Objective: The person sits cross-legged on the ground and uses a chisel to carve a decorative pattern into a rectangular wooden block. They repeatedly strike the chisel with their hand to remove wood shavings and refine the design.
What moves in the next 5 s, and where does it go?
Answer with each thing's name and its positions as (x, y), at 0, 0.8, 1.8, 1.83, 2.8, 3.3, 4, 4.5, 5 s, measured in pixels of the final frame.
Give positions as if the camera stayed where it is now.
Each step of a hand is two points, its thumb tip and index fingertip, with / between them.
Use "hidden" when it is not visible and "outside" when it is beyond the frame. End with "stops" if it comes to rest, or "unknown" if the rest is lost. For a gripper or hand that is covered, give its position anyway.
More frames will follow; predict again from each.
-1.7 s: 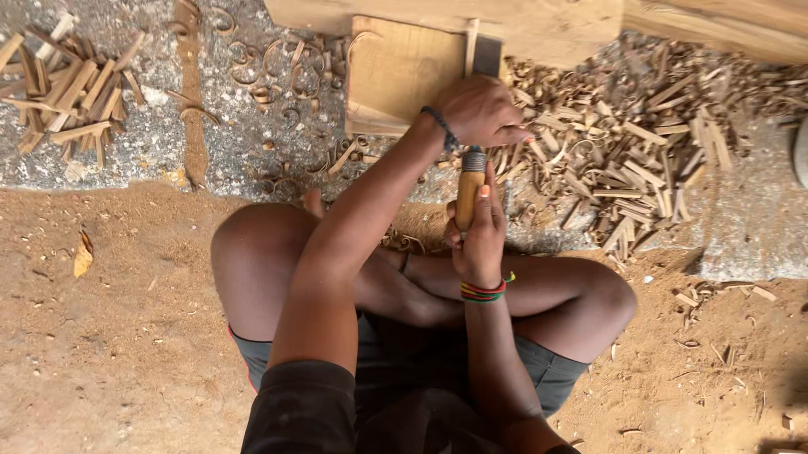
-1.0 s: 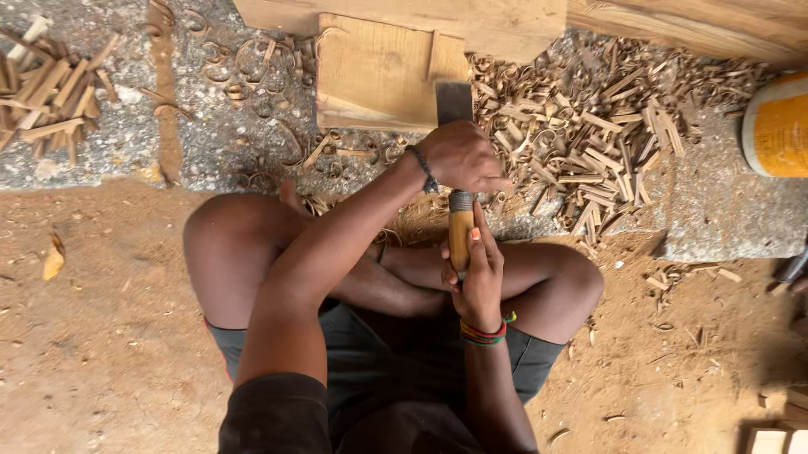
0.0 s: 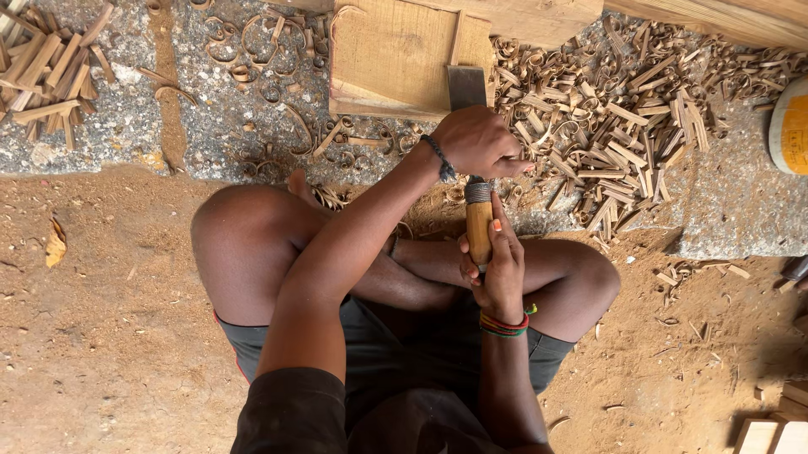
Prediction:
wide chisel with light wooden handle: (475, 168) (469, 149) (477, 141) (477, 143) (513, 172) (506, 170) (488, 183) (475, 174) (472, 169)
left hand: (527, 167)/(491, 164) (519, 155)/(482, 148) (524, 141)/(487, 136) (524, 140)/(487, 136) (455, 82)/(454, 47) (457, 76)/(456, 47) (506, 126)/(520, 63) (521, 180)/(488, 166) (524, 170)/(490, 157)
right hand: (499, 219)/(493, 190) (483, 205)/(482, 179) (483, 186)/(483, 162) (483, 186)/(483, 161) (504, 227)/(492, 218) (497, 222)/(493, 206) (493, 233)/(504, 202) (485, 231)/(490, 200) (488, 222)/(489, 193)

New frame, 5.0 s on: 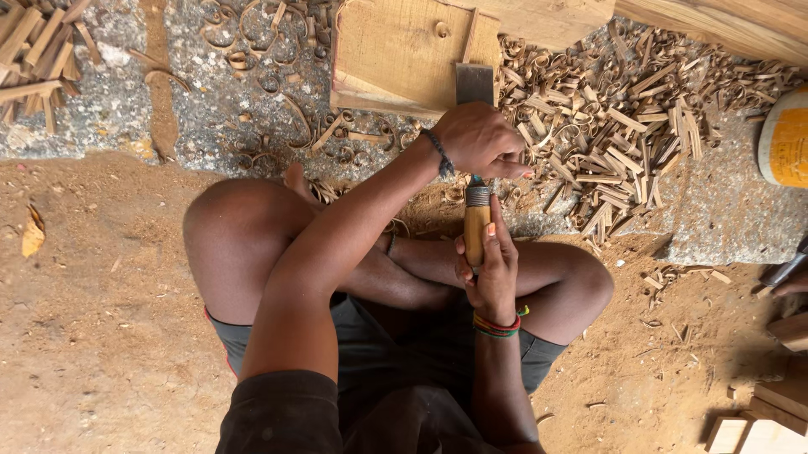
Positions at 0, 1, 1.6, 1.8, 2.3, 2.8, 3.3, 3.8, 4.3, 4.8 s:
wide chisel with light wooden handle: (477, 170) (479, 132) (494, 178) (489, 180) (491, 182) (489, 178) stops
left hand: (529, 173)/(495, 159) (536, 138)/(509, 123) (547, 177)/(523, 168) (541, 182)/(517, 172) (543, 186)/(511, 181) (539, 179)/(504, 175) stops
right hand: (494, 226)/(494, 195) (492, 187)/(491, 159) (514, 232)/(510, 199) (508, 235)/(507, 202) (514, 239)/(508, 207) (513, 232)/(506, 201) stops

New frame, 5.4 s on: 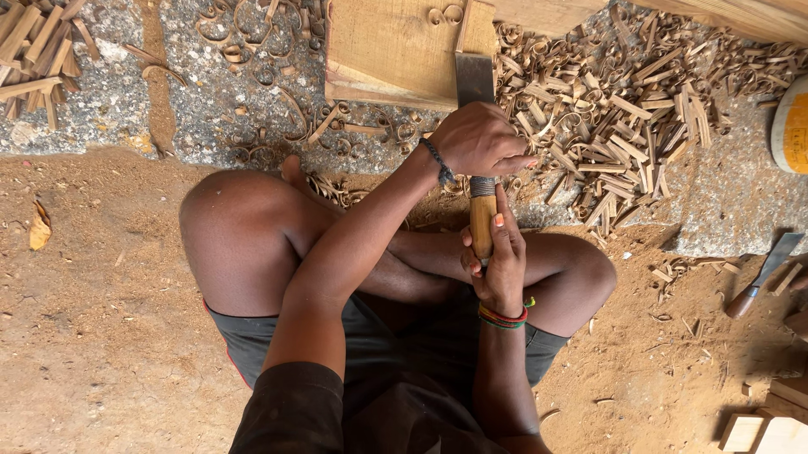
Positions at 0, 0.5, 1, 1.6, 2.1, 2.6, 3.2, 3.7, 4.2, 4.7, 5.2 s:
wide chisel with light wooden handle: (481, 161) (477, 155) (469, 155) (458, 151) (474, 131) (475, 125) (498, 158) (488, 159) stops
left hand: (532, 163)/(498, 158) (529, 157)/(498, 154) (519, 156)/(485, 152) (506, 156)/(478, 151) (524, 129)/(492, 127) (527, 131)/(497, 124) (556, 155)/(526, 149) (541, 159)/(516, 153) (541, 159)/(512, 155) (538, 162)/(509, 157) (535, 152)/(518, 142)
right hand: (503, 213)/(498, 185) (497, 209)/(492, 181) (481, 210)/(482, 183) (468, 206)/(470, 179) (485, 186)/(486, 157) (488, 180)/(486, 153) (521, 211)/(515, 180) (503, 211)/(503, 182) stops

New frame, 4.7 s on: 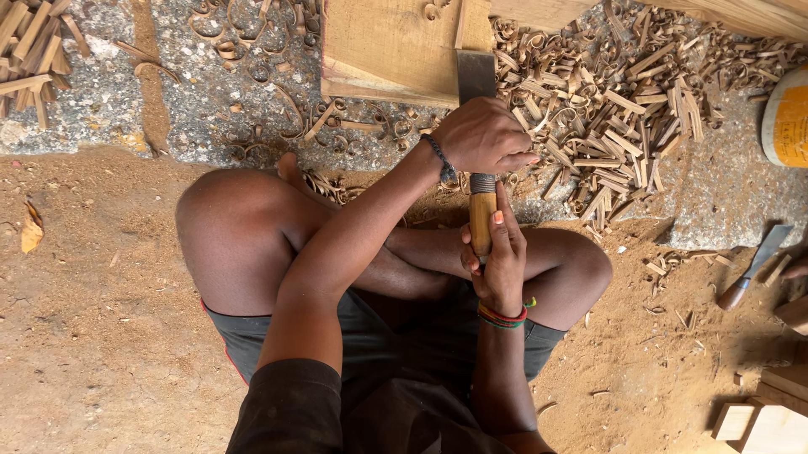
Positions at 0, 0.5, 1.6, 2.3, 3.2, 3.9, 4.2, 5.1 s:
wide chisel with light wooden handle: (481, 159) (481, 156) (468, 119) (467, 120) (562, 151) (527, 152) (498, 168) (473, 158)
small thin wooden strip: (461, 23) (461, 23) (461, 23) hidden (466, 10) (471, 6) (472, 15) (472, 15)
left hand: (534, 160)/(505, 155) (531, 151)/(514, 141) (515, 121)/(492, 118) (490, 134)/(488, 125) (467, 63)/(463, 36) (468, 60)/(476, 5) (517, 105)/(522, 34) (527, 150)/(491, 150)
right hand: (501, 210)/(498, 182) (497, 208)/(495, 180) (481, 168)/(484, 144) (490, 174)/(482, 145) (562, 211)/(567, 181) (532, 209)/(537, 179) (507, 223)/(509, 192) (489, 212)/(488, 182)

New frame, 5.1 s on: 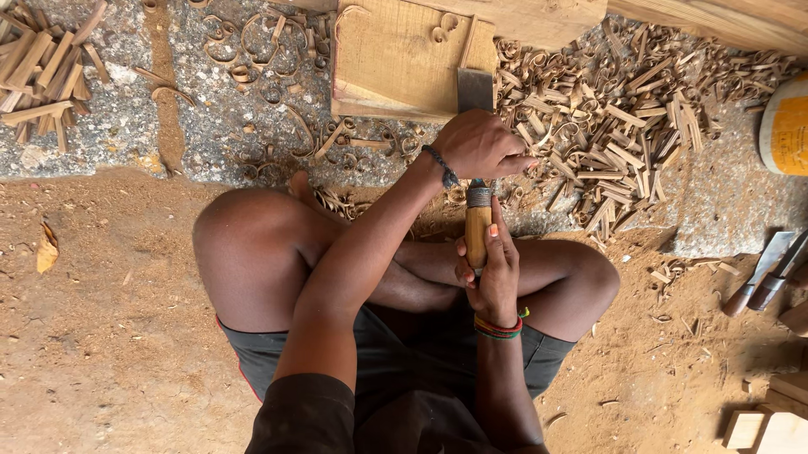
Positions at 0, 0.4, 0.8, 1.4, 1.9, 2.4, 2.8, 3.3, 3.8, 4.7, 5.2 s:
wide chisel with light wooden handle: (477, 173) (473, 163) (474, 154) (478, 143) (505, 179) (486, 176) (484, 168) (481, 150) (493, 132) (521, 189) (510, 182)
left hand: (530, 164)/(494, 165) (522, 153)/(487, 156) (525, 146)/(488, 148) (532, 137)/(508, 134) (563, 179)/(534, 172) (539, 181)/(509, 175) (537, 167)/(506, 168) (531, 149)/(498, 147) (540, 148)/(527, 140) (471, 87)/(472, 56) (468, 89)/(470, 31)
right hand: (495, 225)/(492, 196) (484, 215)/(486, 187) (480, 206)/(484, 178) (493, 195)/(483, 174) (527, 228)/(522, 196) (507, 228)/(503, 199) (506, 218)/(501, 191) (497, 198)/(495, 171) (515, 189)/(488, 171) (525, 239)/(528, 211) (518, 234)/(519, 204)

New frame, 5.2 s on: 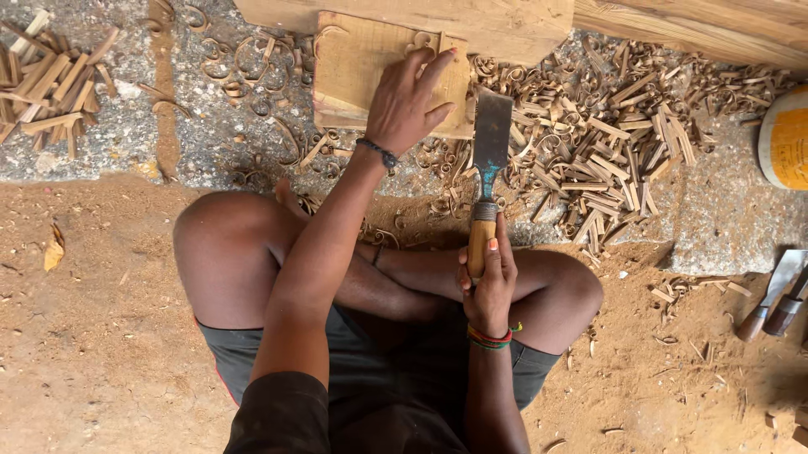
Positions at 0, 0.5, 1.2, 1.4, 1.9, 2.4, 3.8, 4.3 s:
wide chisel with light wooden handle: (486, 188) (455, 176) (453, 152) (452, 146) (453, 134) (679, 202) (437, 240) (548, 267)
small thin wooden strip: (441, 45) (443, 50) (443, 50) (443, 50) (443, 50) (443, 50) (106, 80) hidden
left hand: (450, 102)/(446, 48) (503, 175)/(495, 153) (495, 138)/(476, 140) (493, 136)/(481, 136) (498, 122)/(488, 121) (444, 103)/(415, 59) (102, 112)/(95, 91) (408, 85)/(368, 31)
right hand: (494, 238)/(498, 210) (472, 227)/(473, 199) (464, 199)/(467, 176) (462, 195)/(465, 171) (461, 180)/(462, 156) (628, 260)/(603, 236) (424, 292)/(424, 281) (520, 310)/(516, 295)

